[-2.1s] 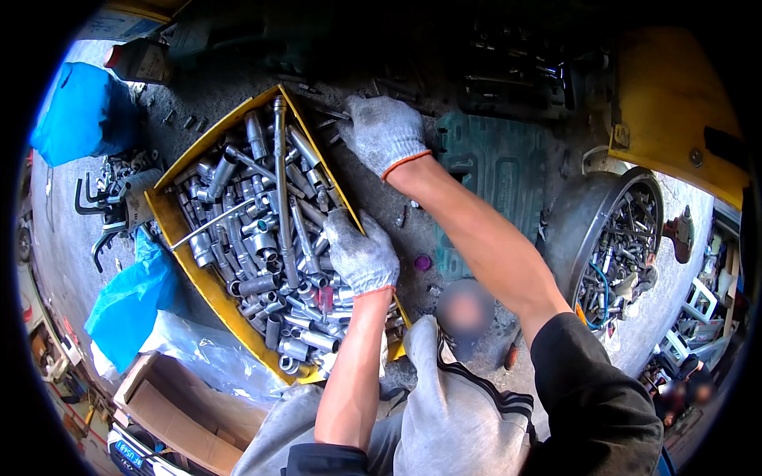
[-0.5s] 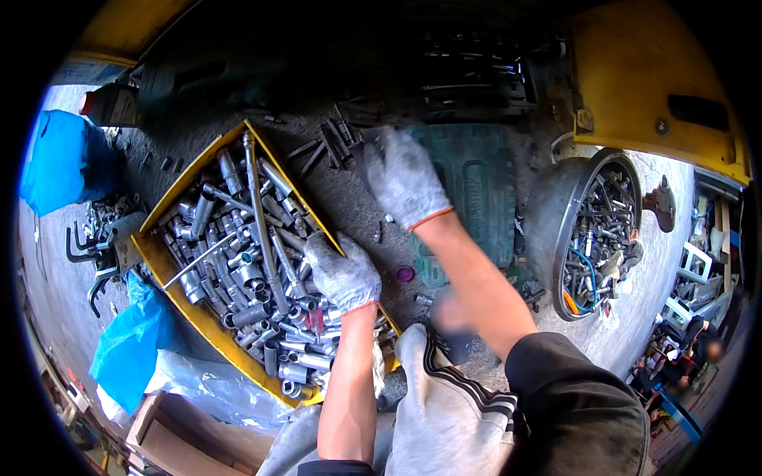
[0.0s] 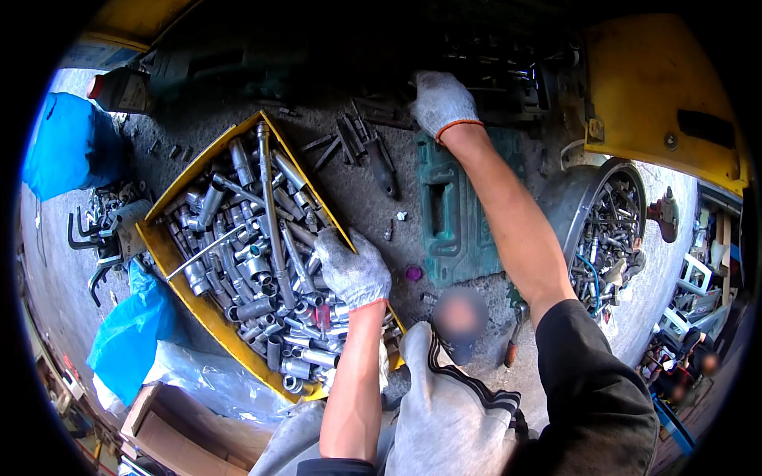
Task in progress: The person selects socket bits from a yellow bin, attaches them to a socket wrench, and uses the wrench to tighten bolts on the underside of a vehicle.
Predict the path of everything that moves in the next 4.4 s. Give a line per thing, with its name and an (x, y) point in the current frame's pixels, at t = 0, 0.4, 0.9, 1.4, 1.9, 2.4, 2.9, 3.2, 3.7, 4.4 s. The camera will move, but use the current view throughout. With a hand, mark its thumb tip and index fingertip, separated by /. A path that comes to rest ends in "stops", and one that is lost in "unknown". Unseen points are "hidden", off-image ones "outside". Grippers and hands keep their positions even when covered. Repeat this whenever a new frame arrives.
left hand: (348, 231)/(336, 229) (350, 232)/(337, 229) (352, 232)/(336, 229) (349, 233)/(338, 232) (350, 234)/(336, 232) (349, 237)/(335, 234) (355, 235)/(344, 235) (351, 237)/(340, 236) (361, 236)/(350, 233) (363, 214)/(338, 214)
right hand: (420, 92)/(416, 89) (397, 102)/(405, 91) (384, 107)/(387, 91) (367, 102)/(381, 86) (359, 78)/(366, 75) (373, 39)/(368, 19) (369, 23)/(362, 16) (352, 74)/(346, 61) (454, 90)/(446, 81) (447, 186)/(441, 163)

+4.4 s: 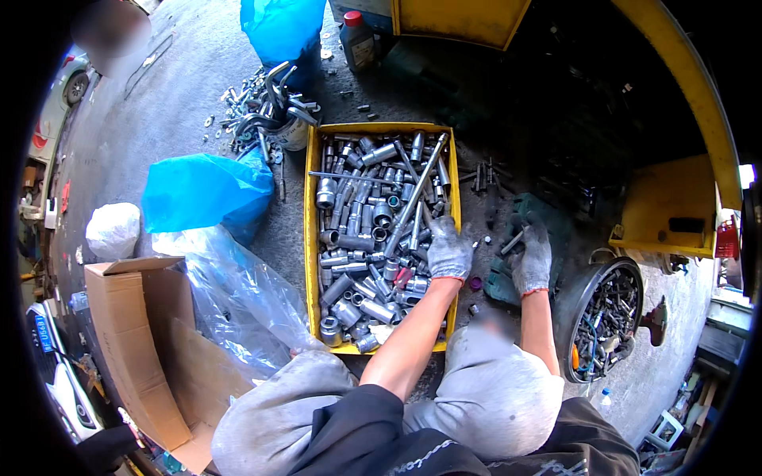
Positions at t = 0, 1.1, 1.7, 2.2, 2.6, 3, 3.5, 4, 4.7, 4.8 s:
ratchet wrench with orange handle: hidden hidden hidden hidden (513, 380) (514, 398) hidden hidden hidden hidden
small metal socket bit: (512, 243) hidden (485, 239) (482, 234) (512, 263) (583, 340) hidden hidden hidden hidden
left hand: (465, 225)/(448, 217) (462, 240)/(465, 235) (493, 247)/(486, 222) (485, 242)/(480, 229) (467, 238)/(463, 231) (488, 220)/(482, 219) unknown
right hand: (525, 226)/(526, 214) (481, 215)/(485, 206) (518, 354)/(521, 347) (511, 333)/(512, 327) (502, 381)/(512, 384) (504, 397)/(505, 399) unknown

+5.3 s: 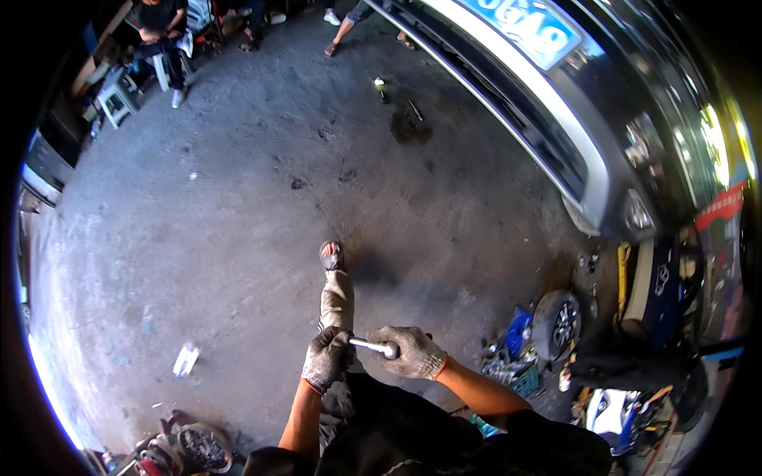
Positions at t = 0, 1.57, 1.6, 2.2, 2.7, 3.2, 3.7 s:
ratchet wrench with orange handle: (385, 349) (504, 102) (504, 103) (524, 80) (523, 75) stops
left hand: (343, 333)/(349, 339) (505, 90)/(507, 91) (507, 91)/(509, 92) (518, 77)/(515, 67) (512, 67)/(508, 62) stops
right hand: (375, 354)/(371, 338) (496, 105)/(501, 101) (498, 105)/(502, 101) (527, 86)/(534, 79) (528, 80)/(533, 71) stops

